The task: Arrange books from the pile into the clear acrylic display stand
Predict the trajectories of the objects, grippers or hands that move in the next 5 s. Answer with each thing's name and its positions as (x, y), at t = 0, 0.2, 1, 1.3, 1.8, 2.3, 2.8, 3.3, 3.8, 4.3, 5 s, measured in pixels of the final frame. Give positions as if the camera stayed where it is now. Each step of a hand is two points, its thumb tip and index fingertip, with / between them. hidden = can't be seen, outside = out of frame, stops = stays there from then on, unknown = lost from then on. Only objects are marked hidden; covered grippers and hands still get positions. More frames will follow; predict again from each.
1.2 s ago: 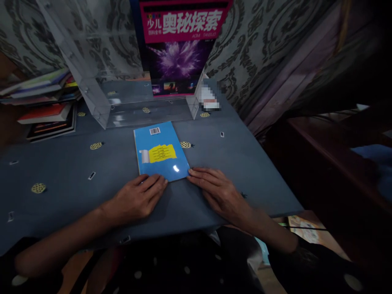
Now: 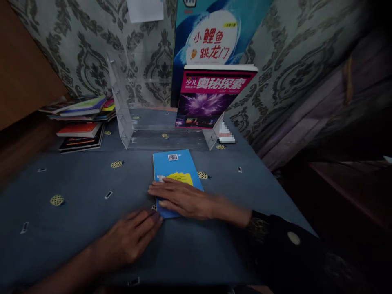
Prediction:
blue book with yellow heart cover: (177, 180) (179, 180) (178, 184) (181, 189) (178, 194) (167, 176) (164, 178) (166, 177) stops
left hand: (148, 230)/(162, 221) (147, 232)/(163, 220) (139, 224)/(159, 217) (149, 219)/(158, 206) (177, 236)/(186, 206) (146, 202)/(163, 187) (186, 173)/(185, 160) (192, 170)/(196, 161) (195, 197)/(204, 185) (195, 193)/(193, 179) (193, 188)/(194, 181)
right hand: (159, 205)/(146, 194) (157, 186)/(145, 177) (180, 164)/(179, 153) (189, 173)/(189, 159) (196, 188)/(197, 170) (198, 189)/(194, 178) (196, 190)/(192, 179) (194, 193)/(193, 169) (195, 191)/(198, 162) (200, 193)/(195, 169) (202, 192)/(195, 172)

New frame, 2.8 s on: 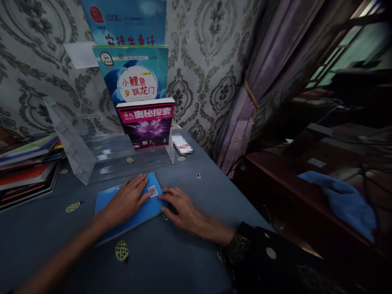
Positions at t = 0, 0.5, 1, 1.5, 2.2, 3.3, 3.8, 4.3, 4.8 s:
blue book with yellow heart cover: (130, 205) (132, 204) (132, 202) (131, 202) (131, 202) (130, 204) (138, 202) stops
left hand: (151, 194)/(150, 180) (155, 189)/(160, 179) (159, 217)/(168, 201) (159, 212)/(158, 198) (156, 208)/(158, 200) (120, 199)/(123, 188) (125, 201)/(121, 193) (129, 193)/(128, 187) (143, 177)/(148, 170)
right hand: (160, 208)/(156, 198) (160, 212)/(156, 188) (162, 210)/(158, 180) (165, 211)/(156, 188) (165, 210)/(155, 192) (166, 206)/(161, 205) (149, 189)/(147, 176) stops

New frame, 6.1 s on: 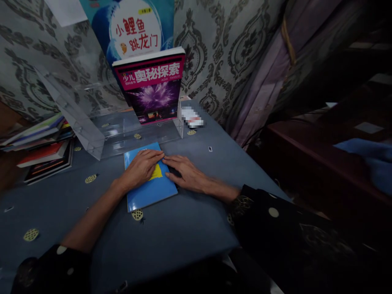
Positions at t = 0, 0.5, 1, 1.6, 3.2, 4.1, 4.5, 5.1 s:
blue book with yellow heart cover: (149, 175) (148, 174) (148, 174) (147, 174) (143, 258) (158, 197) stops
left hand: (155, 162)/(166, 156) (158, 172)/(170, 164) (163, 186)/(175, 179) (156, 209)/(166, 192) (91, 285)/(111, 239) (143, 207)/(139, 200) (141, 199)/(138, 183) (150, 185)/(149, 169)
right hand: (165, 173)/(160, 161) (168, 181)/(162, 169) (175, 197)/(167, 184) (177, 200)/(167, 189) unknown

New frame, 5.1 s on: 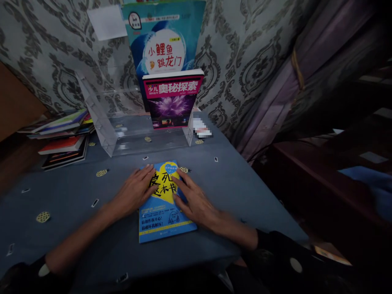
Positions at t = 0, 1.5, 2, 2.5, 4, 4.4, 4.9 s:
left hand: (157, 186)/(156, 171) (172, 177)/(181, 168) (174, 186)/(183, 178) (178, 205)/(191, 194) (142, 266)/(153, 237) (148, 227)/(150, 204) (134, 180)/(132, 175)
right hand: (174, 194)/(169, 178) (176, 199)/(171, 182) (180, 206)/(176, 185) (189, 230)/(182, 205) (190, 243)/(180, 219) (179, 220)/(173, 198) (168, 201)/(167, 180)

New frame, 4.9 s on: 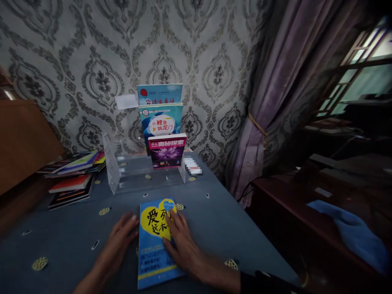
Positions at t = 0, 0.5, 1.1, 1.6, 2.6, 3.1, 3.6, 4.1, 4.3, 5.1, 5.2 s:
blue book with yellow heart cover: (160, 238) (161, 236) (166, 228) (165, 230) (162, 223) (163, 226) (164, 227) (166, 226) (166, 227) (170, 176) (171, 154)
left hand: (135, 217)/(133, 212) (148, 208)/(162, 212) (151, 203)/(156, 203) (149, 205)/(157, 203) (147, 200)/(156, 199) (156, 207)/(154, 201) (160, 213)/(153, 203) (160, 219)/(153, 201) (160, 220)/(153, 202) (158, 179)/(155, 165) (156, 160)/(152, 146)
right hand: (165, 240)/(164, 217) (169, 232)/(168, 212) (177, 218)/(177, 201) (177, 220)/(175, 201) (173, 216)/(176, 196) (173, 227)/(171, 214) (175, 223)/(170, 209) (175, 223)/(172, 211) (175, 224)/(173, 213) unknown

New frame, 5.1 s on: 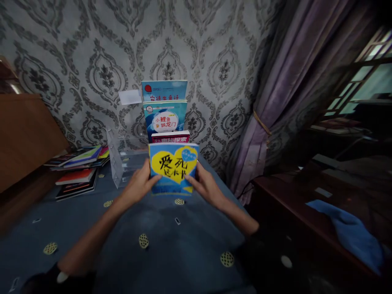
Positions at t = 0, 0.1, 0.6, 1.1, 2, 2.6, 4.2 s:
blue book with yellow heart cover: (173, 171) (174, 150) (171, 139) (169, 147) stops
left hand: (161, 175)/(158, 161) (160, 156)/(155, 142) (158, 143)/(155, 132) (160, 148)/(155, 140) (159, 148)/(157, 143) (159, 148)/(157, 142) (156, 151)/(151, 134)

